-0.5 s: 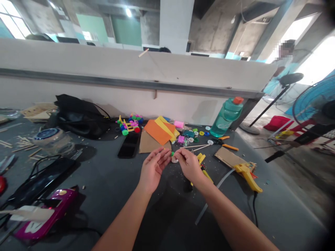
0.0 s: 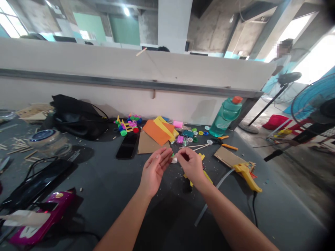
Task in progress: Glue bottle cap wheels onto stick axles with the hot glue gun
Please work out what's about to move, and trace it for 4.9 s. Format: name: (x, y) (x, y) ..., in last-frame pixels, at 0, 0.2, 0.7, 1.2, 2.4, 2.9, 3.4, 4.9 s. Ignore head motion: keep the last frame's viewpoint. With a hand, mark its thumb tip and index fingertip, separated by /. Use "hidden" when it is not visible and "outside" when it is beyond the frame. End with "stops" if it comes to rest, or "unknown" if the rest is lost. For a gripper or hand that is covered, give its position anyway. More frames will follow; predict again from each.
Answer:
toy car of yellow sticks with pink, green and white cap wheels: (170, 158) (169, 158) (166, 159) (166, 160) (166, 158) (164, 156) (166, 155) (164, 156)
left hand: (161, 155)/(166, 149) (158, 153)/(162, 148) (168, 159)/(168, 153) (164, 158)/(165, 159) (159, 155)/(160, 162) (167, 158)/(165, 169) (165, 156)/(169, 154) (151, 160)/(150, 153)
right hand: (179, 154)/(178, 158) (190, 149)/(190, 156) (178, 154)/(175, 154) (174, 157)/(168, 158) (177, 152)/(171, 158) (164, 176)/(160, 159) (176, 154)/(175, 154) (178, 159)/(178, 151)

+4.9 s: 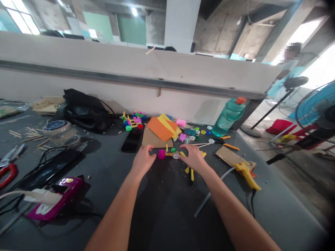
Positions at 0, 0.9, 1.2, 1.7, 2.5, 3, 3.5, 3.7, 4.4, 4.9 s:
left hand: (155, 154)/(154, 147) (155, 155)/(156, 152) (160, 164)/(162, 165) (161, 167)/(164, 158) (183, 166)/(183, 170) (176, 162)/(177, 168) (180, 173)/(186, 172) stops
right hand: (180, 155)/(180, 147) (180, 152)/(179, 146) (171, 164)/(167, 156) (172, 165)/(172, 164) (185, 172)/(180, 169) (188, 170)/(185, 165) (196, 144)/(196, 145) (193, 141)/(194, 143) (184, 140)/(183, 137) (186, 140)/(184, 139)

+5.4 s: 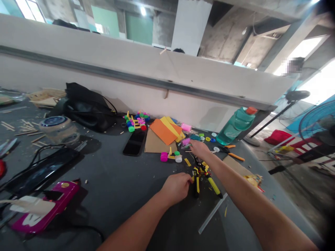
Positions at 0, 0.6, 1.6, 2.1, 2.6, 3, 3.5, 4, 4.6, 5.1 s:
small clear plastic bag with purple and green contents: (187, 142) (192, 156) (198, 162) (198, 162) (198, 162) (198, 162) (198, 162) (198, 162) (193, 160) (188, 156)
small green piece: hidden (197, 156) (199, 184) (199, 183) (204, 187) (207, 182) (207, 183) (207, 183) hidden hidden
left hand: (187, 183)/(193, 184) (187, 178)/(193, 178) (201, 178)/(199, 182) (199, 181)/(196, 185) (196, 184)/(196, 186) (195, 174)/(193, 171) (195, 178)/(196, 177) (195, 177)/(194, 171) (192, 183)/(196, 183) (191, 182)/(193, 176)
right hand: (190, 146)/(189, 145) (202, 157)/(199, 155) (201, 182)/(198, 180) (199, 186)/(196, 182) (205, 191)/(205, 192) (208, 185)/(206, 180) (203, 178)/(205, 179) (199, 182)/(197, 178) (201, 164)/(202, 164) (194, 160)/(193, 158)

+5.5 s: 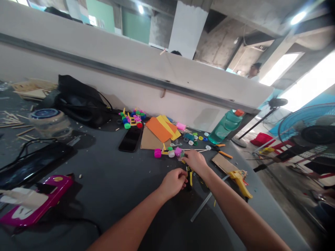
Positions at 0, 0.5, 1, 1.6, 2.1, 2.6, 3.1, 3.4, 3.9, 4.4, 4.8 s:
small clear plastic bag with purple and green contents: (180, 153) (179, 152) (183, 141) stops
small green piece: hidden hidden hidden (194, 163) (192, 167) (190, 172) (187, 171) (185, 171) (189, 172) stops
left hand: (184, 178)/(188, 176) (185, 179)/(188, 179) (185, 179)/(189, 180) (183, 165)/(184, 167) (192, 171)/(192, 173) (189, 170)/(191, 168) (185, 167)/(185, 169) (186, 166)/(187, 168) (193, 173)/(195, 168) stops
right hand: (183, 157)/(184, 158) (183, 152)/(185, 155) (189, 140)/(188, 140) (194, 165)/(192, 161) (191, 175)/(189, 169) (192, 175)/(189, 171) (194, 176)/(188, 170) (190, 177)/(187, 171) (192, 175)/(189, 176) (191, 176)/(188, 170) (193, 174)/(190, 173)

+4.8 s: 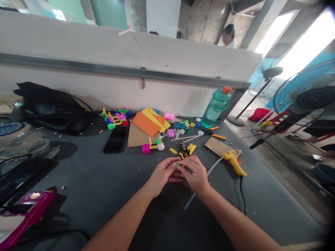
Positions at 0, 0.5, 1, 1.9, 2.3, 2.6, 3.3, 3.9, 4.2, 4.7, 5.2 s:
small green piece: (177, 165) (180, 161) (179, 162) (177, 164) (178, 163) (177, 164) (176, 166) (177, 163) (182, 161) (171, 159) (158, 166)
left hand: (179, 162)/(181, 160) (176, 161)/(180, 164) (179, 163)/(181, 168) (178, 163)/(179, 169) (176, 161)/(179, 168) (179, 163)/(180, 169) (179, 163)/(177, 172) (176, 160)/(178, 169) (180, 165)/(181, 173) (162, 164)/(166, 164) (159, 164)/(161, 168)
right hand: (180, 166)/(176, 165) (182, 162)/(179, 160) (178, 167)/(176, 164) (176, 169)/(175, 162) (179, 165)/(176, 161) (180, 164)/(175, 164) (175, 170)/(174, 164) (180, 164)/(177, 165) (184, 162)/(180, 161) (174, 161)/(170, 153) (163, 167)/(157, 163)

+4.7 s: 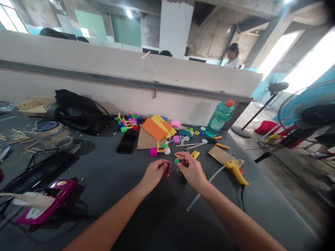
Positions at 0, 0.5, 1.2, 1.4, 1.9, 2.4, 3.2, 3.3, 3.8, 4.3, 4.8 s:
small green piece: (177, 161) (165, 167) (179, 162) (177, 164) (174, 166) (171, 168) hidden hidden hidden hidden hidden
left hand: (170, 165)/(172, 165) (166, 165)/(167, 169) (163, 166)/(167, 162) (168, 169)/(169, 160) (168, 172)/(171, 173) (168, 169)/(170, 170) (160, 167)/(161, 160) (162, 166)/(160, 157) (160, 172)/(161, 174) (171, 179)/(168, 187) (160, 161)/(159, 165)
right hand: (180, 163)/(176, 156) (169, 168)/(164, 164) (178, 165)/(178, 160) (174, 166)/(175, 162) (174, 164)/(174, 163) (170, 163)/(165, 165) (170, 164)/(167, 167) (170, 166)/(166, 168) (170, 167)/(167, 169) (166, 174)/(161, 175) (164, 207)/(157, 218)

